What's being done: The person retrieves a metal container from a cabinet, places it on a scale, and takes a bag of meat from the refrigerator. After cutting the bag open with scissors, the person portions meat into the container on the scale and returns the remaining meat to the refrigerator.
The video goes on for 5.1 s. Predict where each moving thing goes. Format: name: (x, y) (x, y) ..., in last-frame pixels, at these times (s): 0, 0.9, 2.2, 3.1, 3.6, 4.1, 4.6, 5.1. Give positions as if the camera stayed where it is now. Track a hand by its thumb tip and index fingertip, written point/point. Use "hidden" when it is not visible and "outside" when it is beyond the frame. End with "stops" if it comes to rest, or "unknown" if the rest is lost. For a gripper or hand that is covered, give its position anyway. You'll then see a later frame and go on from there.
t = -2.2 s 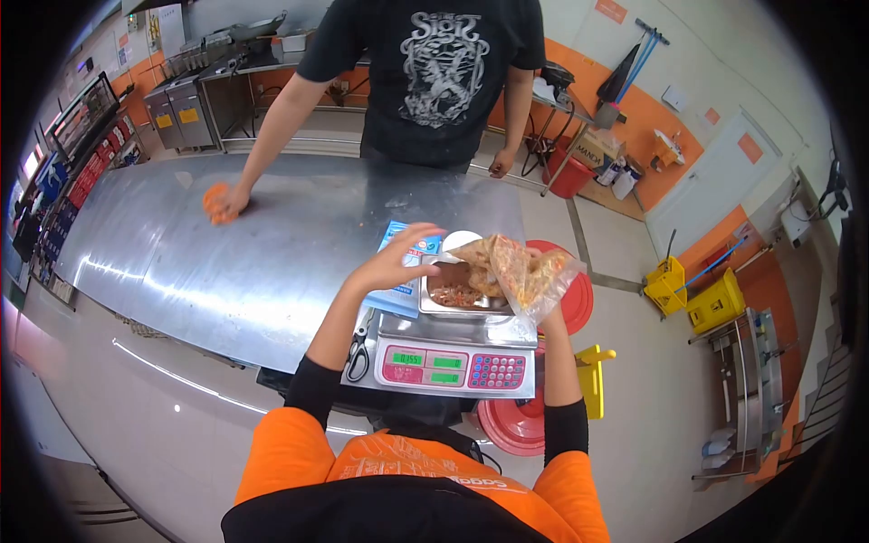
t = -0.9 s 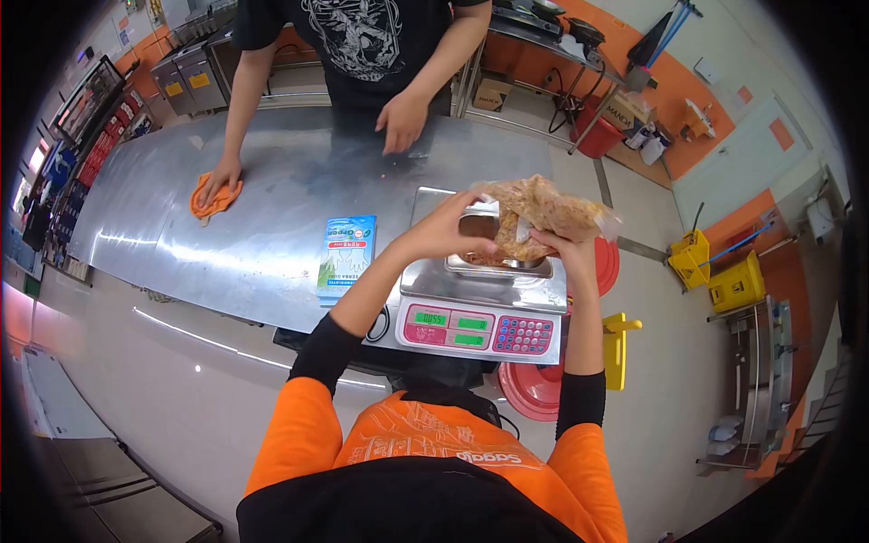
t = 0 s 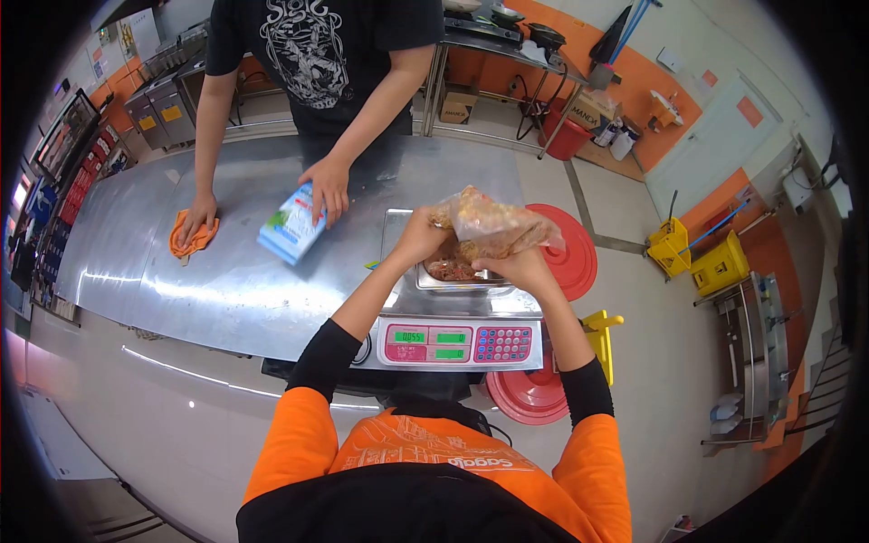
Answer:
clear plastic bag of meat: (494, 228) (496, 228) (489, 226) (499, 224) (507, 220) (520, 215) (526, 217) (512, 217)
left hand: (460, 229)/(462, 219) (470, 233)/(476, 212) (465, 231)/(473, 210) (465, 236)/(465, 215) (471, 226)/(470, 207) (466, 223)/(458, 221) (461, 228)/(462, 221) (485, 251)/(478, 215)
right hand: (479, 259)/(492, 222) (488, 256)/(486, 231) (467, 250)/(474, 223) (513, 237)/(514, 214) (503, 242)/(511, 211) (553, 216)/(549, 201) (565, 217)/(551, 202) (551, 212)/(541, 196)

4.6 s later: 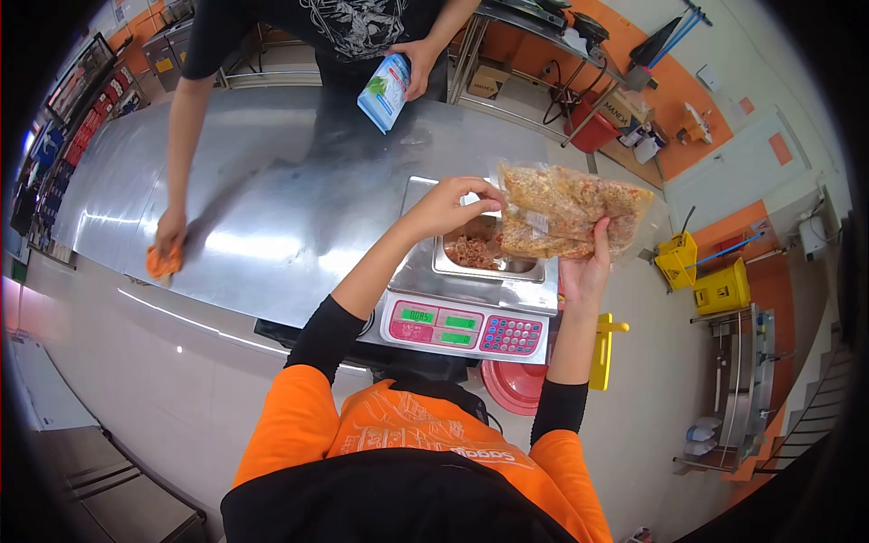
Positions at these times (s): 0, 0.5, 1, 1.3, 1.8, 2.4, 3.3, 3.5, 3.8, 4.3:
clear plastic bag of meat: (568, 213) (553, 210) (552, 210) (564, 207) (565, 207) (555, 205) (558, 205) (558, 205) stops
left hand: (498, 212)/(499, 204) (518, 242)/(515, 201) (509, 227)/(515, 196) (516, 226)/(515, 202) (519, 218)/(512, 199) (526, 253)/(522, 210) (502, 250)/(507, 212) (517, 256)/(519, 213) (512, 249)/(519, 207) (508, 253)/(517, 213)
right hand: (607, 222)/(594, 202) (597, 215)/(586, 194) (553, 219)/(561, 200) (596, 210)/(591, 192) (600, 210)/(587, 191) stops

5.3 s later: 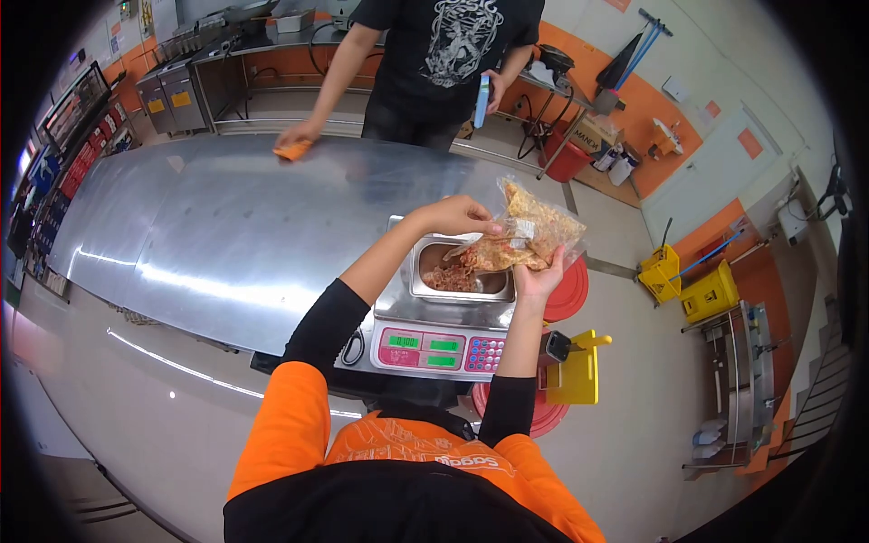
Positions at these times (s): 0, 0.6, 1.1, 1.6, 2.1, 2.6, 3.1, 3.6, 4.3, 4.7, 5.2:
clear plastic bag of meat: (527, 233) (531, 240) (525, 241) (538, 241) (520, 196) (317, 238) (270, 310) (270, 318) (270, 315) (266, 315) (263, 315)
left hand: (494, 239)/(486, 231) (498, 228)/(492, 226) (520, 213)/(512, 215) (546, 208)/(536, 213) (526, 149)/(512, 157) (302, 192)/(297, 202) (259, 268)/(256, 280) (256, 273)/(257, 285) (257, 289)/(259, 287) (250, 294)/(248, 291) (247, 299)/(246, 296)
right hand: (564, 244)/(547, 224) (567, 256)/(550, 233) (558, 263)/(543, 245) (557, 267)/(549, 251) (548, 223)/(533, 208) (344, 261)/(323, 257) (288, 315)/(279, 317) (294, 319)/(298, 312) (302, 311)/(303, 310) (294, 310)/(297, 307) (293, 311)/(293, 308)

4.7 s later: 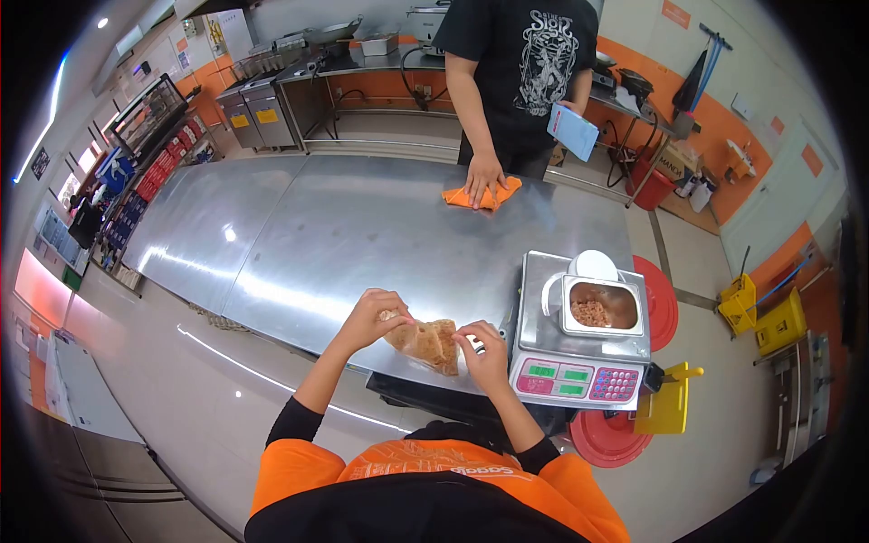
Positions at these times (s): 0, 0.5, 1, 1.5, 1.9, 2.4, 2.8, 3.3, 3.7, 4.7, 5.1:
clear plastic bag of meat: (425, 343) (421, 344) (405, 343) (195, 443) (120, 484) (84, 469) (68, 441) (59, 421) hidden hidden hidden
left hand: (409, 322)/(405, 319) (407, 327)/(404, 324) (386, 334)/(380, 333) (199, 452)/(191, 449) (118, 487)/(126, 492) (79, 479)/(80, 481) unknown
right hand: (456, 340)/(458, 337) (454, 341)/(455, 338) (431, 343)/(432, 327) (213, 411)/(213, 410) (121, 460)/(123, 462) (90, 465)/(94, 466) (69, 435)/(74, 437) (60, 417)/(61, 416) unknown

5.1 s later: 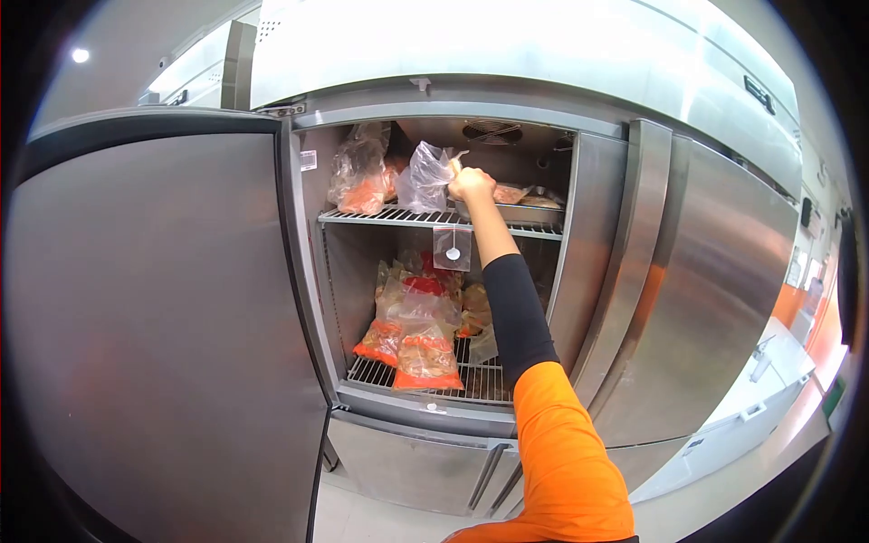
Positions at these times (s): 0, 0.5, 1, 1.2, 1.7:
stainless steel refrigerator door: (166, 339) (209, 310) hidden hidden hidden
left hand: (205, 522)/(200, 512) (349, 468)/(343, 454) (652, 478)/(648, 473) (688, 488)/(684, 486) (701, 492)/(695, 493)
right hand: (455, 186)/(463, 182) (476, 221)/(484, 198) (623, 532)/(621, 534) outside outside

